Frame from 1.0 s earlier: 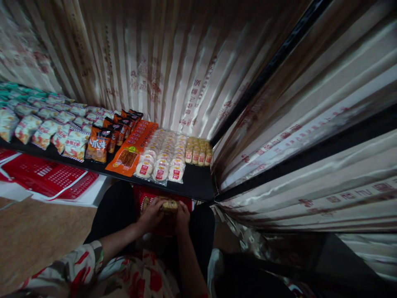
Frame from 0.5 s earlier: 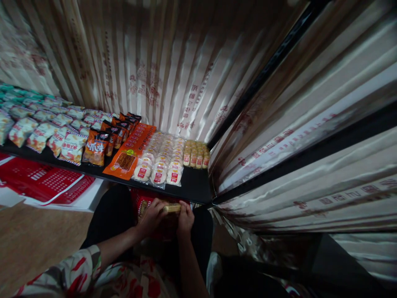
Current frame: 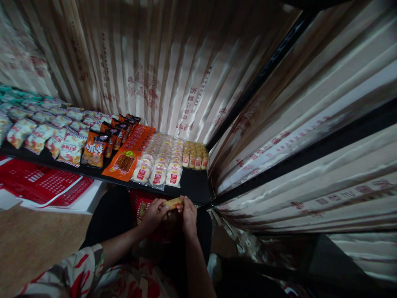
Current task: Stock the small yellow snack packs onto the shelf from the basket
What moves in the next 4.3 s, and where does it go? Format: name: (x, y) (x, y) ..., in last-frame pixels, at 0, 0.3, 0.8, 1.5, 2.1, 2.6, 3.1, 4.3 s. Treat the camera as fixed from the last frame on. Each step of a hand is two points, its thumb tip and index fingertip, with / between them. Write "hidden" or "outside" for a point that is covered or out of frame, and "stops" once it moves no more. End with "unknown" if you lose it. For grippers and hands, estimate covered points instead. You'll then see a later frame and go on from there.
small yellow snack pack: (174, 203) (173, 201) (176, 199) (184, 191) (191, 186) (193, 183) (193, 173) (188, 164)
left hand: (167, 206)/(168, 205) (167, 202)/(167, 204) (173, 196)/(170, 193) (182, 191)/(183, 183) (189, 185)/(192, 180) (192, 183)/(194, 177) (190, 177)/(192, 172) (187, 170)/(188, 164)
right hand: (185, 197)/(180, 197) (181, 196)/(179, 196) (185, 195)/(181, 199) (191, 196)/(186, 198) (192, 194)/(194, 186) (192, 191)/(195, 186) (191, 178)/(194, 176) (188, 171)/(189, 165)

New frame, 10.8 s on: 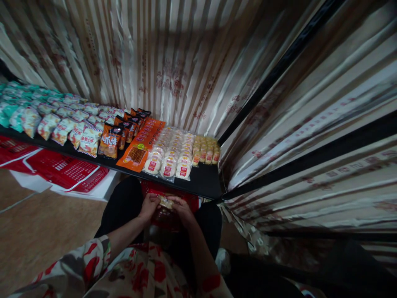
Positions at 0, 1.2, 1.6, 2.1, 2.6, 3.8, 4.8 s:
small yellow snack pack: (166, 202) (175, 199) (176, 198) (178, 197) (178, 198) (196, 186) (206, 174)
left hand: (161, 198)/(157, 197) (174, 206)/(172, 200) (174, 203)/(173, 201) (174, 196)/(172, 198) (175, 191)/(174, 189) (190, 183)/(187, 187) (203, 177)/(206, 177)
right hand: (171, 206)/(168, 199) (181, 191)/(178, 195) (182, 189)/(180, 195) (184, 192)/(182, 197) (184, 197)/(182, 192) (194, 187)/(194, 182) (206, 177)/(207, 174)

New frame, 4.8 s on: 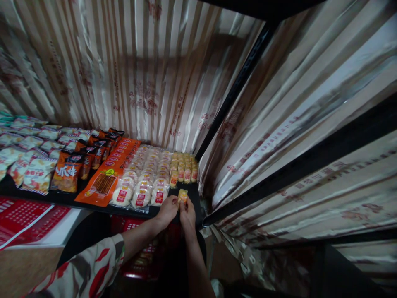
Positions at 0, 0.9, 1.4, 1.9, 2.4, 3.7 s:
small yellow snack pack: (182, 197) (185, 185) (184, 180) (182, 180) stops
left hand: (179, 202)/(182, 202) (183, 188)/(185, 188) (183, 187)/(184, 184) (183, 186)/(186, 185) (181, 188)/(183, 186) (182, 196)/(185, 198)
right hand: (183, 201)/(185, 195) (185, 188)/(187, 184) (185, 183)/(188, 180) (184, 183)/(187, 178) (184, 185)/(185, 182) (186, 192)/(187, 187)

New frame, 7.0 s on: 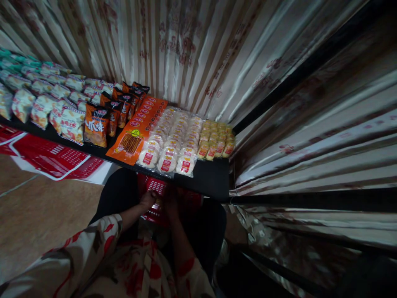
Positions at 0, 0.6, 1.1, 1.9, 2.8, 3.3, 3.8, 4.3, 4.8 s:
small yellow snack pack: (158, 197) (161, 196) (165, 195) (172, 197) (182, 197) (185, 199) (187, 198) (192, 196) (201, 192)
left hand: (155, 198)/(157, 198) (156, 195)/(157, 197) (157, 195)/(158, 197) (163, 197)/(164, 197) (173, 192)/(173, 191) (175, 194)/(175, 197) (178, 198)/(180, 196) (185, 192)/(186, 189) (199, 194)/(198, 188)
right hand: (166, 199)/(162, 200) (173, 199)/(168, 194) (178, 199)/(175, 194) (186, 203)/(181, 196) (189, 206)/(190, 193) (193, 203)/(193, 192) (196, 201)/(195, 195) (201, 202)/(200, 198) (204, 201)/(208, 195)

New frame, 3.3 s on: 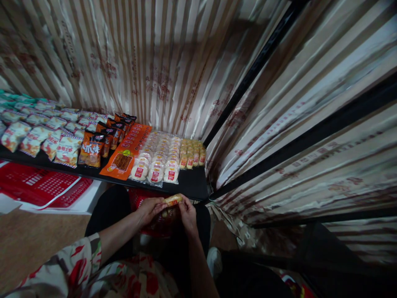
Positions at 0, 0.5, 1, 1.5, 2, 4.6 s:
small yellow snack pack: (173, 200) (175, 199) (179, 197) (185, 192) (187, 188) (199, 164)
left hand: (164, 198)/(165, 200) (167, 200)/(169, 198) (173, 194)/(173, 192) (183, 192)/(182, 188) (188, 186)/(187, 183) (196, 170)/(199, 168)
right hand: (180, 202)/(179, 194) (182, 200)/(181, 197) (185, 200)/(185, 198) (188, 198)/(191, 195) (188, 197)/(188, 194) (198, 168)/(201, 165)

